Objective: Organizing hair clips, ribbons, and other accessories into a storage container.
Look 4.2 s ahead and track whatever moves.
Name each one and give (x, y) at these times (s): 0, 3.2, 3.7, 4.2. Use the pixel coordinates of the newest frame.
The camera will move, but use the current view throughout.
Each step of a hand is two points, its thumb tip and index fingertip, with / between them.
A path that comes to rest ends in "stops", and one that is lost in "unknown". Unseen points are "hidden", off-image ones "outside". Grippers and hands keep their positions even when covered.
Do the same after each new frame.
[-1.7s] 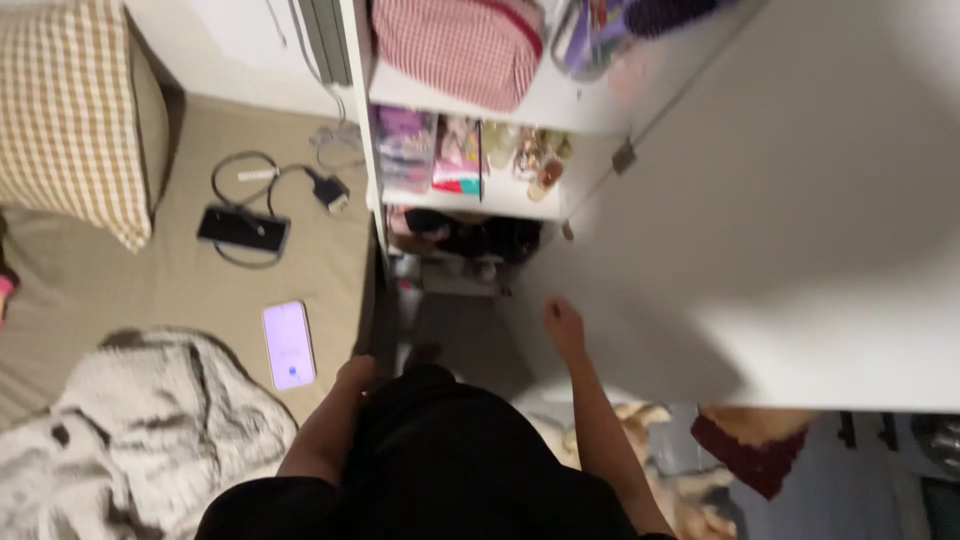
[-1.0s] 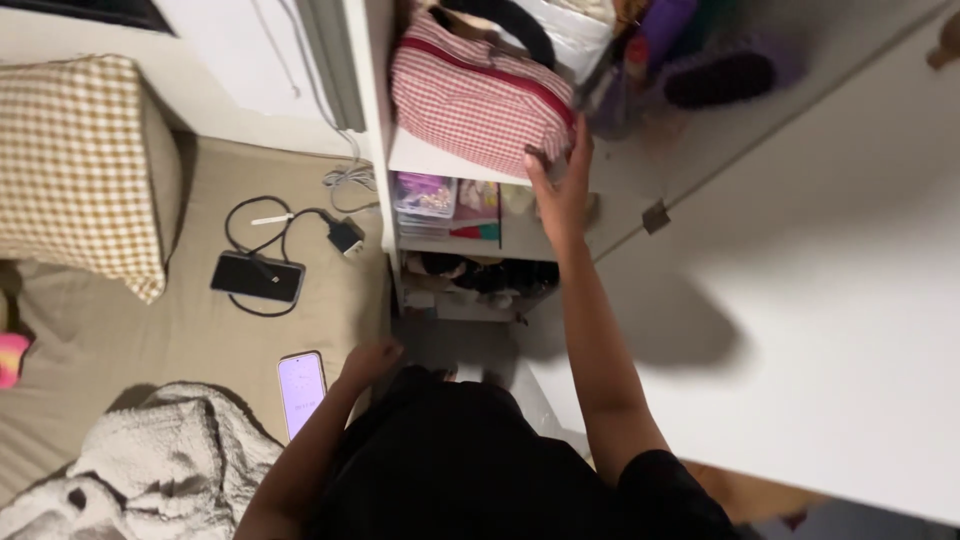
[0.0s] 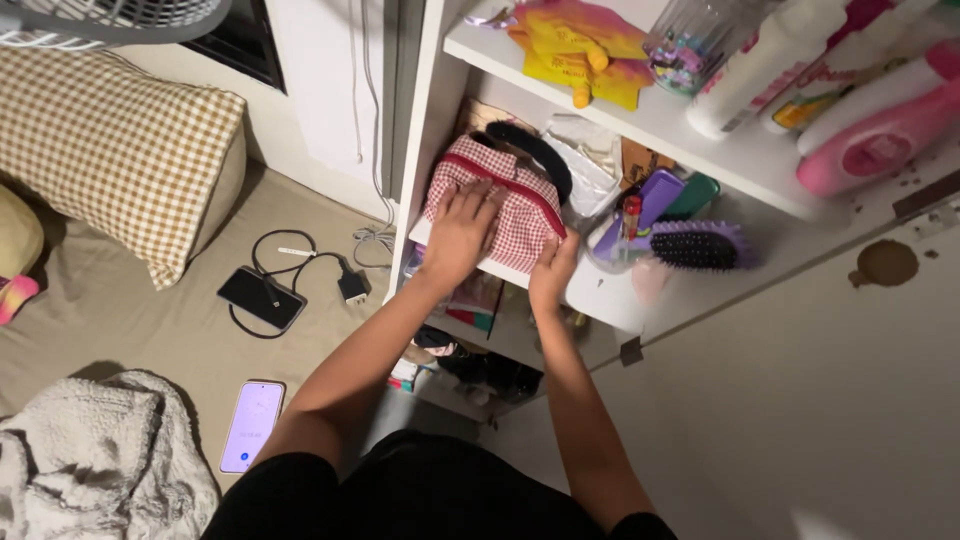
red gingham zip pouch: (498, 207) (510, 222) (509, 228) (518, 223)

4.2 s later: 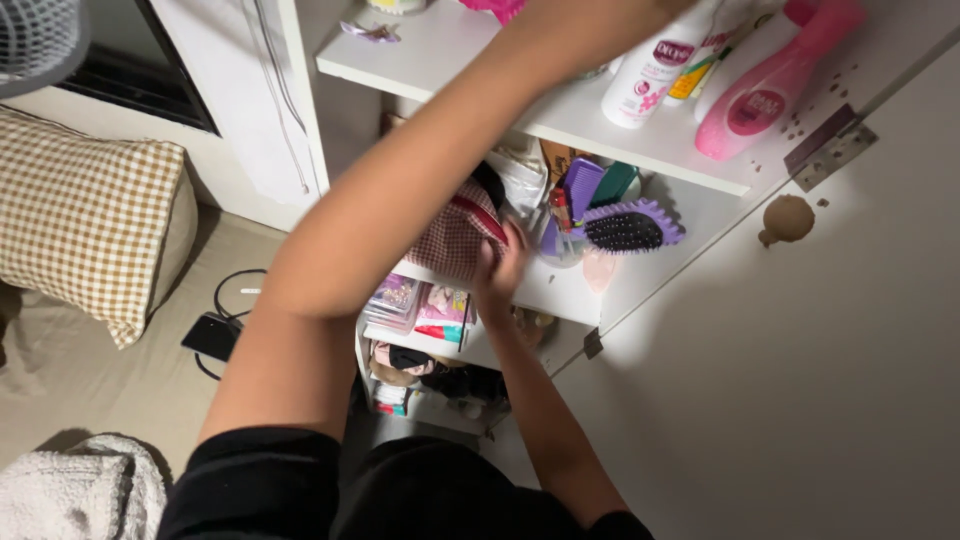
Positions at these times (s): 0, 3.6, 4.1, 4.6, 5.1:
red gingham zip pouch: (462, 233) (460, 189) stops
white powder bottle with pink label: hidden (766, 107) (771, 120) (744, 297) (727, 313)
right hand: (493, 242)/(510, 223) (723, 124)/(812, 123) (740, 138)/(827, 129) (729, 315)/(781, 271) (716, 330)/(768, 292)

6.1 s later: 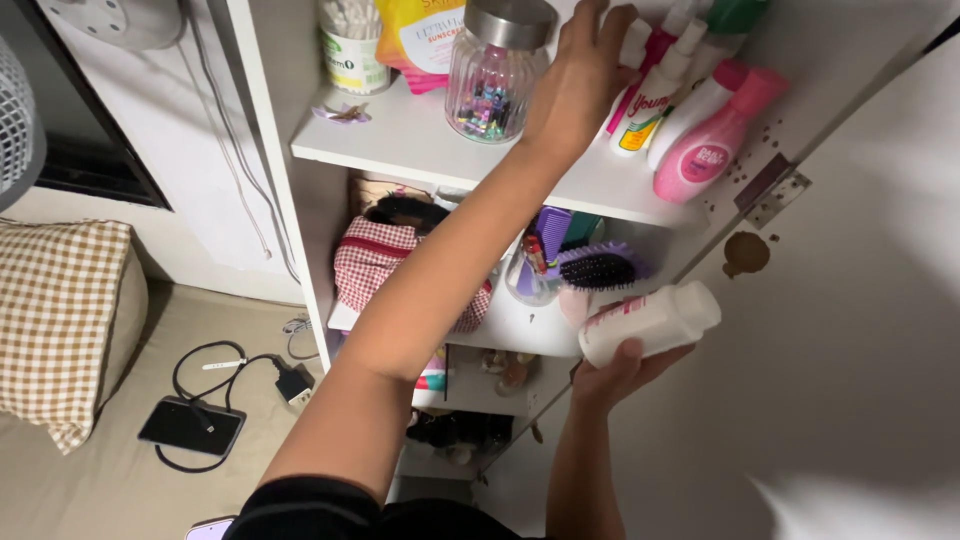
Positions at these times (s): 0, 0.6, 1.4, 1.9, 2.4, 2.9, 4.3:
white powder bottle with pink label: (650, 324) (569, 317) (575, 97) (596, 97) (599, 93) (601, 88) (578, 99)
yellow and pink sachet: (420, 36) (420, 36) (420, 36) (420, 36) (420, 36) (420, 36) (394, 57)
left hand: (627, 71)/(631, 11) (595, 41)/outside (583, 130)/(577, 25) (590, 140)/(559, 44) (592, 130)/(572, 43) (597, 132)/(571, 32) (512, 90)/(482, 30)
right hand: (611, 336)/(645, 284) (564, 325)/(590, 270) (612, 173)/(674, 143) (631, 166)/(690, 137) (631, 159)/(678, 137) (636, 156)/(663, 135) (609, 160)/(610, 152)

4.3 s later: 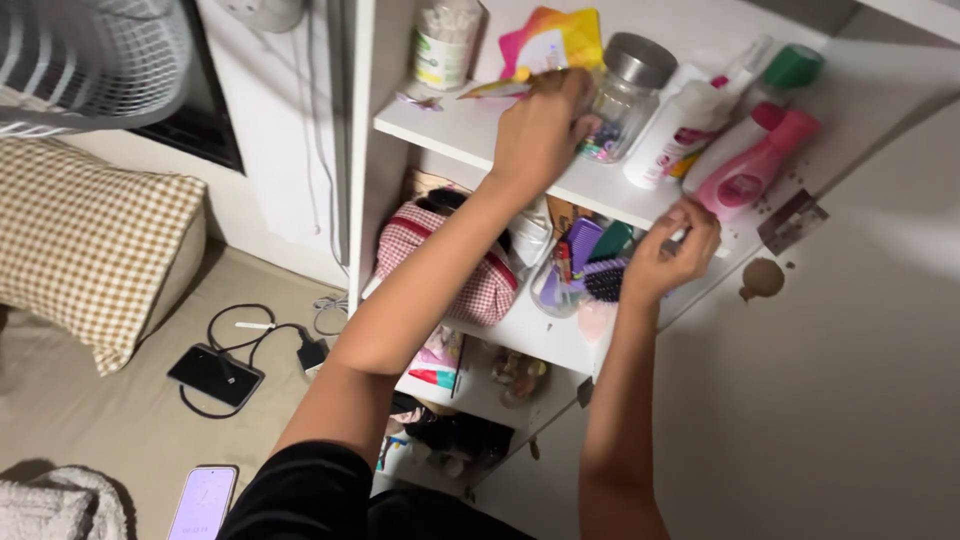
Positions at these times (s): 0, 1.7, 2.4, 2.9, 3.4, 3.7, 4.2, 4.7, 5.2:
red gingham zip pouch: (427, 258) (427, 258) (427, 258) (427, 258) (427, 258) (427, 258) (405, 319) (382, 338) (368, 336)
black padded headband: (447, 199) (447, 199) (447, 199) (447, 199) (447, 199) (447, 199) (447, 199) (447, 199) (396, 292)
yellow and pink sachet: (518, 84) hidden hidden (500, 143) (500, 143) (500, 143) (500, 143) hidden hidden
right hand: (679, 209)/(681, 201) (675, 213)/(677, 205) (680, 217)/(678, 210) (681, 220)/(678, 212) (687, 238)/(684, 226) (701, 271)/(700, 263) (450, 321)/(475, 308) (435, 350)/(456, 350) (424, 354)/(446, 347)

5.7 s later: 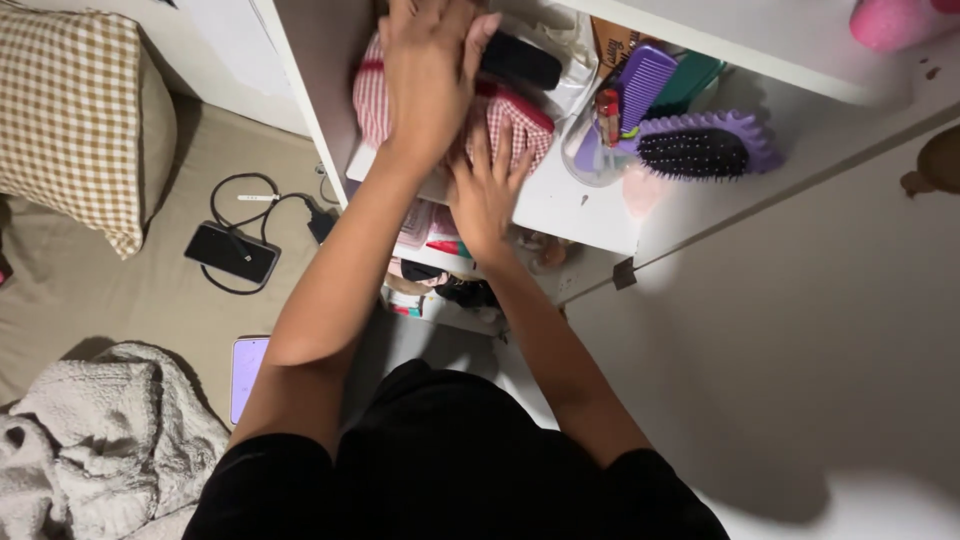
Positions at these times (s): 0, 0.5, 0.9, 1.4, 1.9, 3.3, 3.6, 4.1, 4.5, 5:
red gingham zip pouch: (458, 112) (456, 107) (491, 152) (491, 152) hidden hidden hidden hidden hidden hidden
black padded headband: (510, 57) (498, 102) (536, 129) hidden hidden hidden hidden hidden hidden hidden
purple plastic hinged case: (480, 133) (480, 133) (480, 133) (480, 133) (480, 133) outside outside outside outside outside
clear packet of colorful hair clips: hidden hidden hidden hidden hidden hidden (547, 511) (547, 511) (547, 511) (492, 481)
left hand: (494, 25)/(479, 17) (448, 99)/(443, 55) (424, 347)/(421, 312) (323, 412)/(317, 412) (414, 329)/(391, 287) (508, 535)/(509, 475) outside outside outside outside
right hand: (449, 173)/(448, 140) (440, 165)/(451, 128) (529, 237)/(551, 201) (655, 272)/(683, 252) (493, 346)/(496, 332) (558, 502)/(528, 443) outside/(536, 498) outside/(457, 534) outside/(405, 513) outside/(422, 533)

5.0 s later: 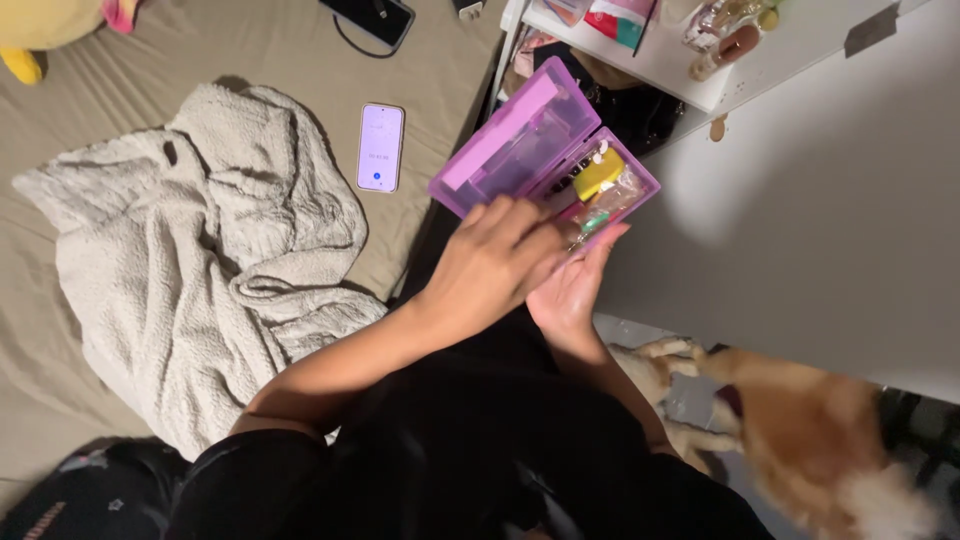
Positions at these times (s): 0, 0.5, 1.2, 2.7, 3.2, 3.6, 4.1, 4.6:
purple plastic hinged case: (552, 158) (543, 153) (540, 157) (574, 204) (623, 175) (632, 137) (522, 40) (438, 16)
clear packet of colorful hair clips: (607, 207) (587, 177) (576, 183) hidden hidden hidden hidden hidden
left hand: (549, 270)/(554, 246) (556, 247)/(577, 222) (587, 210)/(575, 196) (567, 237)/(550, 179) (620, 232)/(589, 162) (611, 192)/(597, 122) (505, 31)/(486, 2) (437, 10)/(424, 41)
right hand: (621, 228)/(566, 197) (614, 226)/(560, 195) (611, 221)/(564, 200) (626, 233)/(564, 189) (648, 206)/(603, 167) (631, 162)/(599, 134) (546, 41)/(545, 31) outside

